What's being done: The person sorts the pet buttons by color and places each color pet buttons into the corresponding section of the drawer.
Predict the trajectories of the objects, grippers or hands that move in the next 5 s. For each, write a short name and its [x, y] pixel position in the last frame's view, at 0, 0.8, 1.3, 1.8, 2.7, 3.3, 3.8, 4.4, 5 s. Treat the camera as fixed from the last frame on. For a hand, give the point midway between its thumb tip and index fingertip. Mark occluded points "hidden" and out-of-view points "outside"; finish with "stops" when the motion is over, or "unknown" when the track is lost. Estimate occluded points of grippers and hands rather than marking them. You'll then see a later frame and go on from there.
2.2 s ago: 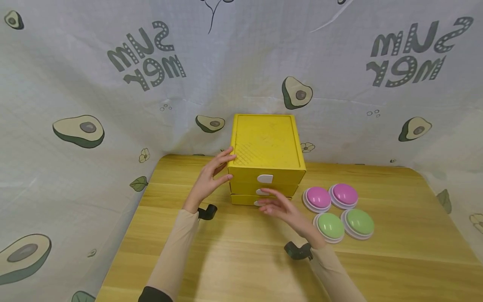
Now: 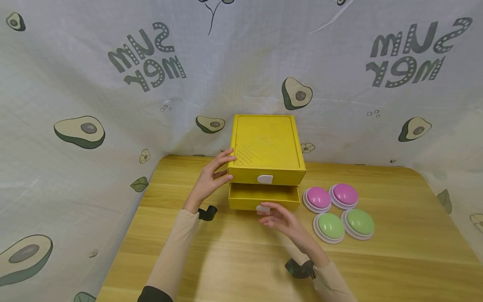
yellow drawer with white handle: [264, 198] [265, 206] [266, 210] stops
right hand: [273, 215] [276, 236] [277, 246] [277, 251] [277, 256] [299, 256] [329, 237] [345, 228] [348, 227]

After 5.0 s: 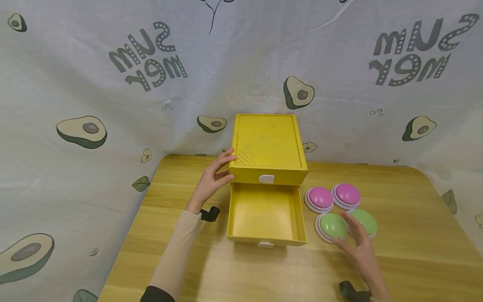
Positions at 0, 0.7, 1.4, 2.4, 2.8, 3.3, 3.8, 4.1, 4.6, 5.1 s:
green pet button: [332, 227] [331, 227] [331, 227] [340, 217] [333, 213] [314, 212] [295, 211] [285, 211] [267, 213] [254, 215]
right hand: [351, 227] [345, 226] [343, 227] [353, 216] [346, 212] [327, 211] [307, 209] [295, 210] [276, 211] [260, 215]

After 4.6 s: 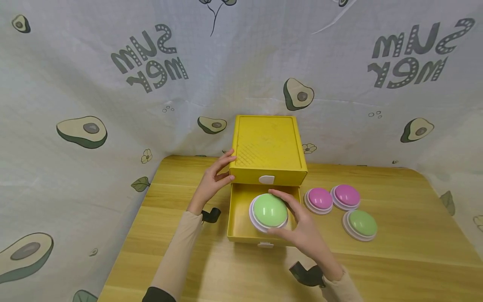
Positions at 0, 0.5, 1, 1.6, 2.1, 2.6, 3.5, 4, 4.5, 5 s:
green pet button: [269, 213] [255, 216] [250, 217] [248, 224] stops
right hand: [277, 212] [261, 215] [257, 214] [255, 214] [261, 212] [302, 208] [363, 210] [374, 215] [377, 219] [376, 220]

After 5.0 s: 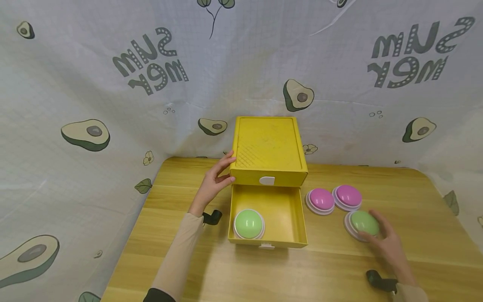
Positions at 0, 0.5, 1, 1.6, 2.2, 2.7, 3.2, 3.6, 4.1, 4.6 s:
green pet button: [363, 225] [363, 224] [365, 226] [362, 220] [349, 215] [331, 212] [316, 212] [301, 214] [288, 217] [284, 220]
right hand: [378, 221] [376, 221] [379, 221] [378, 217] [365, 213] [344, 211] [328, 210] [312, 211] [298, 215] [293, 219]

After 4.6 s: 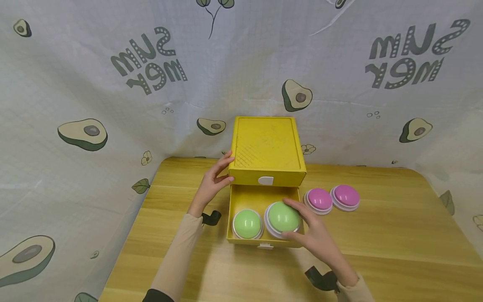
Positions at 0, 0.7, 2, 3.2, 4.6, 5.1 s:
yellow drawer with white handle: [266, 216] [266, 216] [266, 216] [266, 216] [265, 206] [264, 198]
right hand: [292, 219] [291, 219] [286, 260] [276, 263] [274, 229] [271, 211]

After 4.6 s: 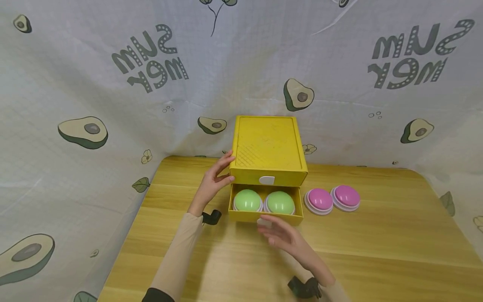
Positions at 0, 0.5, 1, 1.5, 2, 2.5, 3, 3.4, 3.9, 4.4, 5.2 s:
yellow drawer with white handle: [266, 206] [265, 198] [265, 196] [266, 192] stops
yellow drawer with white handle: hidden hidden hidden [262, 202] [262, 202] [262, 202] [262, 202] [263, 203] [262, 206] [263, 211] [263, 219]
right hand: [274, 229] [272, 211] [270, 200] [270, 198] [277, 204] [277, 212] [273, 210] [272, 210] [273, 215] [275, 229] [274, 250]

